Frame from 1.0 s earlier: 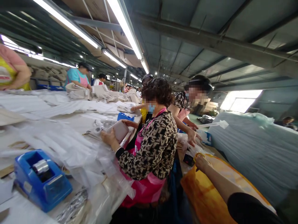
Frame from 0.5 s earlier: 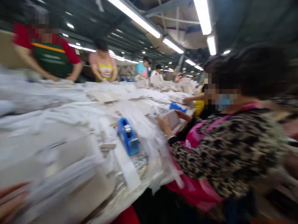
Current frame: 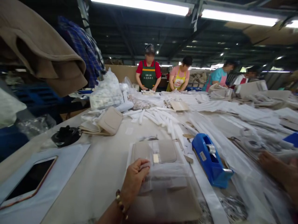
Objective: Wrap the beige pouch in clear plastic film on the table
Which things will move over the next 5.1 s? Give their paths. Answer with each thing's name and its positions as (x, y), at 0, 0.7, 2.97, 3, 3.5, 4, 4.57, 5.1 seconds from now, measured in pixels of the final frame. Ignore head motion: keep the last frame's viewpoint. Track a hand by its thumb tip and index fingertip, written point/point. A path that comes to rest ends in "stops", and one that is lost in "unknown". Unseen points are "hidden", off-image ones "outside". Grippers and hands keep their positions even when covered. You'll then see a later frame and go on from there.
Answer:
clear plastic film strip: (161, 174) (150, 172) (111, 178) (110, 177) (97, 176) (106, 170) (147, 170) (156, 169)
left hand: (149, 168)/(149, 166) (147, 186)/(150, 162) (109, 171)/(108, 178) (108, 171)/(106, 177) (80, 168)/(73, 175) (119, 173)/(120, 177) (135, 170)/(138, 176) (145, 174)/(146, 175)
right hand: (201, 187)/(210, 171) (158, 177)/(153, 165) unknown

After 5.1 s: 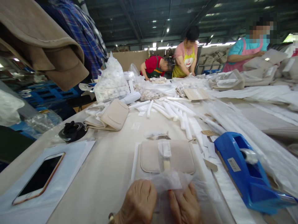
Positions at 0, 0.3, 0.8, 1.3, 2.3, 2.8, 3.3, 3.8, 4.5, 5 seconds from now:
clear plastic film strip: (168, 182) (171, 182) (167, 185) (167, 185) (162, 188) (175, 185) (200, 192) (219, 196) (176, 181) (167, 183)
left hand: (152, 192)/(154, 190) (153, 194)/(155, 189) (147, 195)/(153, 198) (151, 171)/(155, 171) (72, 196)/(88, 192) (167, 207)/(172, 198) (164, 211)/(174, 196) (160, 205)/(174, 197) (157, 204)/(172, 196) (146, 190)/(151, 182)
right hand: (172, 193)/(165, 181) (185, 188)/(178, 177) (172, 188)/(174, 174) (173, 187)/(173, 175) (174, 188)/(173, 177) (176, 190)/(176, 178) (199, 197)/(195, 183) (206, 186)/(196, 169) (170, 179)/(161, 171) (171, 179)/(165, 168)

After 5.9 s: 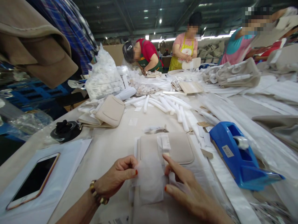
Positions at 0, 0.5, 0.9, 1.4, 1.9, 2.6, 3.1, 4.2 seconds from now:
clear plastic film strip: (153, 174) (149, 176) (150, 171) (146, 170) (152, 179) (165, 195) (166, 183) (164, 178)
left hand: (138, 171)/(134, 173) (137, 171)/(133, 171) (139, 171)/(136, 172) (138, 169)/(134, 172) (142, 174)/(136, 177) (150, 185)/(144, 194) (150, 178)/(147, 186) (151, 175)/(153, 176)
right hand: (166, 187)/(163, 157) (161, 174)/(162, 177) (157, 174)/(155, 174) (154, 175)/(152, 171) (153, 175)/(152, 174) (146, 179)/(152, 172) (147, 175)/(147, 168) (176, 175)/(181, 186)

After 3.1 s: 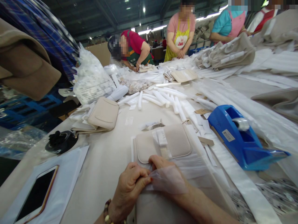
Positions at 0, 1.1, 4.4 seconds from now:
left hand: (149, 177)/(148, 186) (151, 173)/(152, 175) (177, 198)/(175, 179)
right hand: (148, 173)/(148, 166) (177, 169)/(182, 179) (183, 194)/(198, 207)

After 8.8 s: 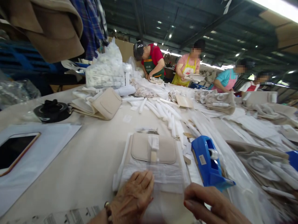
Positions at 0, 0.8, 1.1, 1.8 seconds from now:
right hand: (184, 201)/(189, 213) (164, 175)/(166, 180) (168, 176)/(167, 172) (161, 196)/(160, 181)

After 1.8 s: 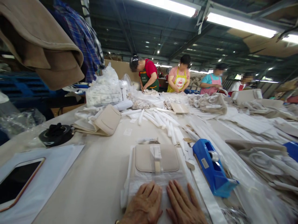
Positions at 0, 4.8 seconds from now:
beige pouch: (157, 179) (159, 185)
left hand: (164, 206)/(162, 189) (137, 173)/(135, 175)
right hand: (170, 207)/(167, 192) (196, 188)/(188, 186)

